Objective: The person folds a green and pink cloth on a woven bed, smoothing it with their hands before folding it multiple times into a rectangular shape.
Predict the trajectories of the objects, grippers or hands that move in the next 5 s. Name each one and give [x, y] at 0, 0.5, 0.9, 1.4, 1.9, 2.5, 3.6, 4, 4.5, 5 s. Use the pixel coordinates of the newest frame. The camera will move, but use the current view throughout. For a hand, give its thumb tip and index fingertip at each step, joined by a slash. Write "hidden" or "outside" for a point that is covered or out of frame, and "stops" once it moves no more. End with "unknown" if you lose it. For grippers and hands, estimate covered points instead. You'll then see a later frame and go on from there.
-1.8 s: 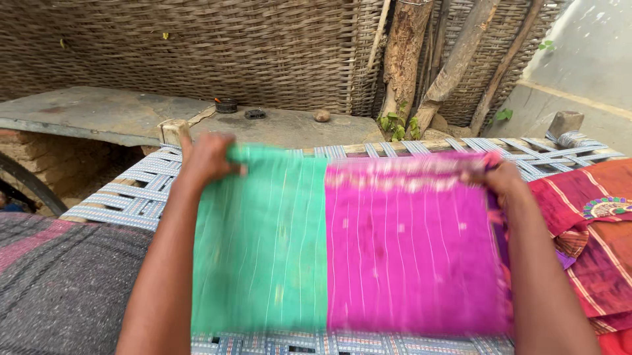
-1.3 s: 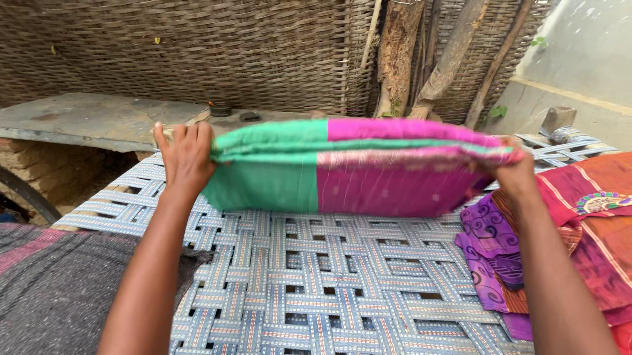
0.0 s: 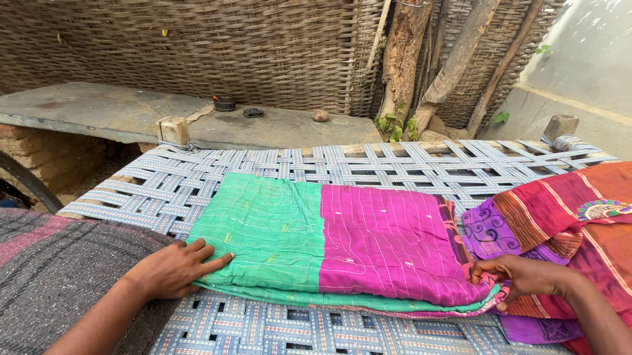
left hand: [199, 291]/[231, 252] [217, 297]/[230, 252] [292, 279]/[296, 241] [303, 321]/[320, 279] [282, 274]/[287, 248] [244, 247]/[243, 222] [248, 250]/[246, 223] stops
right hand: [500, 317]/[467, 284] [515, 307]/[470, 272] [433, 256]/[414, 243] [365, 285]/[359, 257] [369, 268]/[365, 244] [371, 259]/[368, 234] [432, 200]/[442, 202] [455, 198]/[463, 200] [432, 192]/[438, 189] [381, 220]/[382, 207]

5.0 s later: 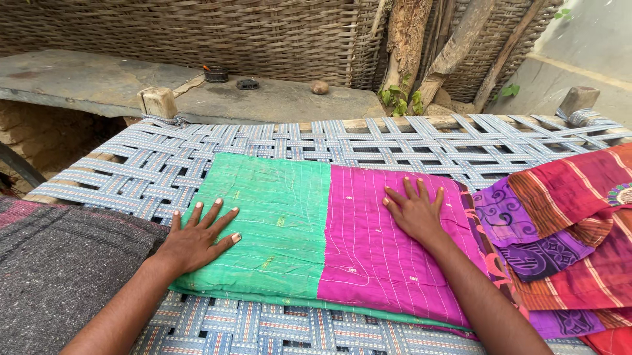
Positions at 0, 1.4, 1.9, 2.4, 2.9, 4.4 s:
left hand: [236, 242]/[235, 211] [347, 234]/[330, 209] [270, 265]/[264, 228] [216, 242]/[202, 211] [259, 248]/[251, 217] [278, 299]/[292, 261]
right hand: [386, 204]/[387, 188] [345, 237]/[343, 208] [345, 235]/[343, 210] [343, 235]/[343, 210] [293, 279]/[291, 247] [454, 230]/[464, 209]

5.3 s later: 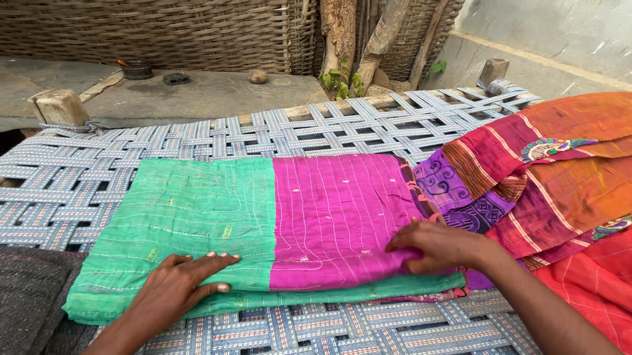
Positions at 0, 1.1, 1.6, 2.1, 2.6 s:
green and pink cloth: [282, 230] [283, 232] [284, 230] [283, 230] [296, 249]
left hand: [224, 291]/[237, 256] [205, 329]/[241, 269] [170, 308]/[232, 266] [184, 291]/[239, 260] [239, 334]/[259, 298]
right hand: [408, 268]/[387, 247] [406, 260]/[407, 238] [407, 217]/[416, 223] [404, 219]/[423, 190] [423, 214]/[441, 183]

